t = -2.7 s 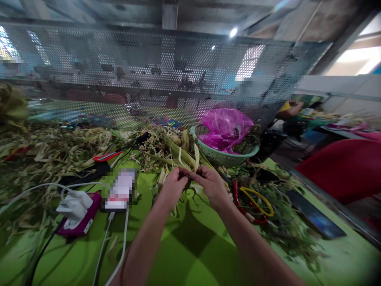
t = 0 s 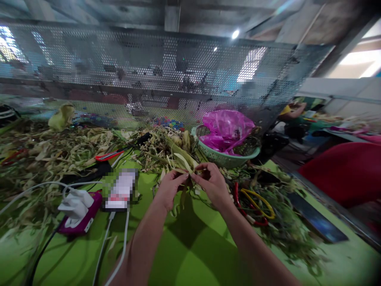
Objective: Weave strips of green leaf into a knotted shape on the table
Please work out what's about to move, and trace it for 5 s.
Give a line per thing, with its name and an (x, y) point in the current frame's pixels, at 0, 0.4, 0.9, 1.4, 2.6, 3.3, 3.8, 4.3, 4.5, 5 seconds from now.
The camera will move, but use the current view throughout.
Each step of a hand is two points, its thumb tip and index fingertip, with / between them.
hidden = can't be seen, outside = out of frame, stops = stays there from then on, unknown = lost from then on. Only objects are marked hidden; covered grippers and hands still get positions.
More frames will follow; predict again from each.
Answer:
pale green leaf strips woven into a knot: (190, 171) (189, 172) (191, 173) (184, 171) (189, 172) (177, 171) (179, 172) stops
left hand: (191, 174)/(188, 174) (196, 177)/(194, 176) (197, 179)/(195, 178) (186, 171)/(184, 173) (194, 177)/(190, 170) (183, 173)/(178, 169) (182, 177)/(179, 170) stops
right hand: (193, 174)/(198, 170) (191, 175)/(191, 172) (193, 173)/(195, 174) (190, 179)/(190, 177) (192, 172)/(196, 173) (192, 179)/(190, 162) (192, 179)/(183, 177) stops

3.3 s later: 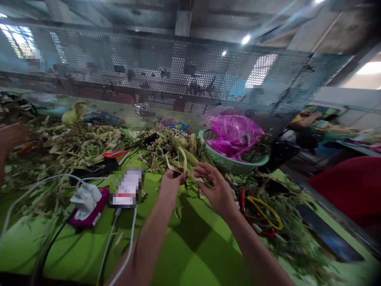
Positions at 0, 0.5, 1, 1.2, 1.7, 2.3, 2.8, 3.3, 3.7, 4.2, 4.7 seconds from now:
pale green leaf strips woven into a knot: (184, 173) (186, 174) (186, 174) (188, 174) (188, 175) (192, 174) (198, 175) (197, 172) (189, 171) (190, 167) (192, 171)
left hand: (190, 175)/(185, 171) (189, 179)/(187, 172) (186, 180)/(185, 173) (190, 180)/(188, 174) (190, 180)/(188, 173) (198, 184)/(196, 176) (197, 180)/(194, 172) (195, 176)/(193, 178) (200, 177)/(193, 176) (194, 175)/(196, 175) (194, 175)/(195, 172)
right hand: (199, 182)/(198, 165) (199, 182)/(190, 179) (201, 184)/(191, 180) (197, 184)/(191, 181) (198, 184)/(190, 179) (196, 179)/(196, 180) (198, 176)/(200, 176) (199, 175)/(199, 175) (192, 176)/(186, 174) (192, 168)/(191, 172) (197, 168)/(193, 167)

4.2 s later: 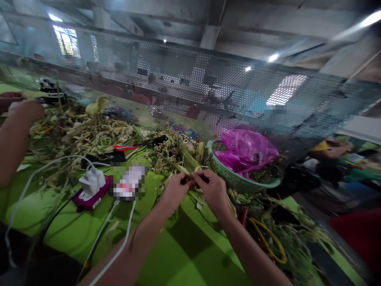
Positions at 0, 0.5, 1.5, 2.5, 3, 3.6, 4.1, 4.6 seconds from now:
pale green leaf strips woven into a knot: (192, 173) (194, 177) (194, 180) (194, 181) (194, 178) stops
left hand: (196, 182)/(197, 182) (196, 181)/(197, 179) (202, 187)/(195, 188) (196, 191)/(193, 186) (194, 186)/(193, 182) (197, 183)/(189, 182) (192, 182)/(190, 180) (186, 181)/(184, 179)
right hand: (195, 174)/(193, 178) (200, 175)/(196, 173) (199, 180)/(200, 180) (198, 183)/(202, 190) (196, 184)/(199, 189) (196, 179)/(197, 180) (190, 184)/(191, 175) (199, 179)/(201, 176)

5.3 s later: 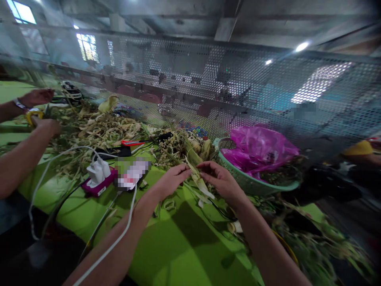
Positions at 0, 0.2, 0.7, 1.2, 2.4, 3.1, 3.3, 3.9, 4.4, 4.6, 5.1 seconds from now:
left hand: (193, 171)/(192, 176) (195, 172)/(191, 178) (200, 181)/(199, 185) (194, 170)/(194, 173) (198, 175)/(196, 179) (193, 170)/(193, 169) (190, 167)/(187, 165) (187, 165)/(184, 173) (187, 163)/(188, 169) (191, 167)/(191, 173) (193, 170)/(192, 175)
right hand: (200, 173)/(198, 168) (203, 171)/(202, 166) (195, 174)/(194, 173) (206, 164)/(205, 164) (195, 173)/(194, 177) (204, 165)/(206, 164) (196, 171)/(198, 175) (190, 174)/(190, 177) (192, 171)/(191, 170) (196, 168)/(196, 173) (199, 168)/(200, 173)

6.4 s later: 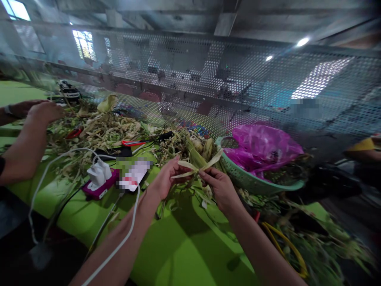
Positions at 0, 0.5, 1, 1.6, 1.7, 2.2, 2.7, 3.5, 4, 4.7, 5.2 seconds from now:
pale green leaf strips woven into a knot: (198, 170) (197, 170) (196, 171) (197, 173) (193, 172) (198, 176) (193, 173) (190, 166) (195, 170) (194, 169) (192, 170)
left hand: (182, 158)/(192, 169) (198, 173)/(199, 174) (197, 172)/(194, 177) (198, 176)/(200, 179) (198, 179)/(200, 182) (204, 190)/(204, 193) (195, 172)/(190, 180) (191, 167)/(187, 167) (196, 171)/(195, 172) stops
right hand: (200, 172)/(201, 176) (197, 175)/(192, 168) (199, 174)/(197, 173) (204, 171)/(208, 164) (206, 169)/(212, 156) (199, 176)/(201, 181) (200, 173)/(200, 179) (198, 173)/(199, 172) (198, 176)/(199, 178) (194, 178)/(197, 179) (197, 177)/(198, 179)

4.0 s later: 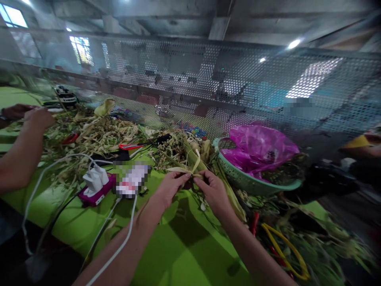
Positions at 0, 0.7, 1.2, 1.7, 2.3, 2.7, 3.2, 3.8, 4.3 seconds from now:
pale green leaf strips woven into a knot: (192, 172) (191, 172) (188, 172) (190, 173) (186, 170) (189, 173) (183, 169) (191, 174) (190, 173)
left hand: (193, 174)/(192, 175) (192, 175)/(191, 173) (191, 174)/(191, 175) (192, 175)/(192, 175) (187, 172)/(186, 173) (188, 173)/(186, 175) (185, 170)/(184, 171) (196, 178)/(195, 177) (193, 176)/(193, 178)
right hand: (195, 179)/(196, 180) (191, 181)/(194, 181) (194, 180)/(195, 182) (193, 180)/(194, 180) (190, 184)/(194, 185) (194, 178)/(195, 184) (188, 189)/(178, 184) (198, 176)/(197, 176) (197, 176)/(198, 171)

